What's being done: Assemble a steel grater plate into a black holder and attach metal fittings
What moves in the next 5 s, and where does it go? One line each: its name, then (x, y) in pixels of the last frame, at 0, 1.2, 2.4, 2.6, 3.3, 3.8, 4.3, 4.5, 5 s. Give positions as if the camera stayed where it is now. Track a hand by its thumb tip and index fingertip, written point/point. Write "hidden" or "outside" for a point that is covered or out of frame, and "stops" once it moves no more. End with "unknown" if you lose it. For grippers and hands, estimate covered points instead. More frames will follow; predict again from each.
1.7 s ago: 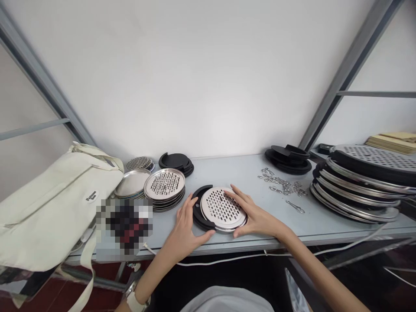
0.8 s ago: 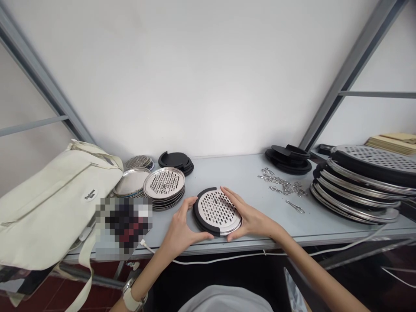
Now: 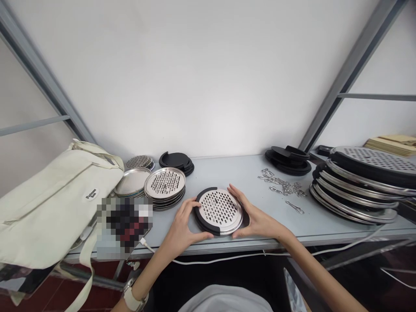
perforated steel grater plate: (220, 210) (225, 200) (219, 206) (219, 206) (219, 206) hidden hidden hidden hidden
round black holder: (218, 211) (224, 202) (217, 203) stops
small metal clip: hidden hidden hidden hidden (252, 191) (210, 210) (210, 215) (212, 213) (219, 195)
left hand: (211, 234)/(203, 207) (206, 219)/(205, 207) (194, 211)/(195, 206) (194, 212)/(196, 207) (194, 214)/(196, 210) (202, 220)/(205, 213) (209, 224)/(212, 221) (211, 223)/(212, 223) (212, 199)/(215, 199)
right hand: (235, 239)/(232, 186) (253, 191)/(240, 212) (244, 194)/(240, 192) (262, 190)/(259, 186) (254, 193)/(252, 193) (208, 200)/(204, 199) (211, 204)/(206, 199) (211, 204)/(207, 200) (227, 192)/(221, 193)

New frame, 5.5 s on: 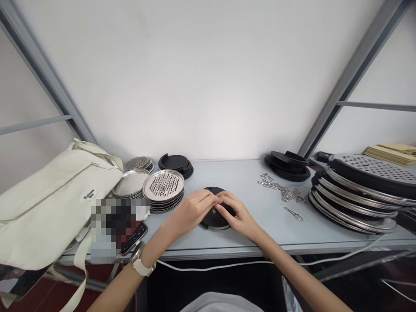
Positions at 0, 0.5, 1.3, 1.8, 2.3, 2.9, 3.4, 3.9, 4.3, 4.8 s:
round black holder: (215, 208) (217, 208) (202, 210) (211, 214) stops
small metal clip: (216, 205) (231, 196) (229, 199) (227, 194) (231, 196) (228, 192) stops
left hand: (213, 204)/(220, 203) (221, 204)/(224, 199) (215, 200)/(214, 201) (223, 194)/(225, 195) (222, 186)/(223, 190) stops
right hand: (219, 206)/(214, 204) (233, 194)/(231, 201) (235, 199)/(232, 197) (231, 195)/(230, 194) (235, 194)/(232, 195) (230, 193)/(232, 201) (228, 193)/(229, 201) stops

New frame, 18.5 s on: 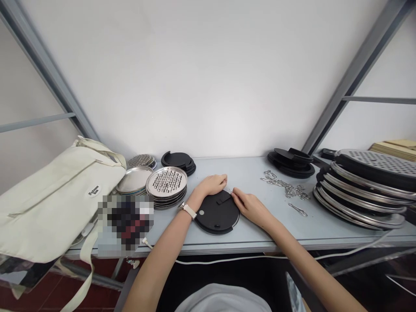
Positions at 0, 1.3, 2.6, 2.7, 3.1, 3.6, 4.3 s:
left hand: (226, 182)/(225, 184) (223, 178)/(222, 179) (227, 199)/(223, 201) (227, 200)/(223, 201) (227, 199)/(222, 202) (227, 201)/(222, 203) (229, 201)/(233, 191)

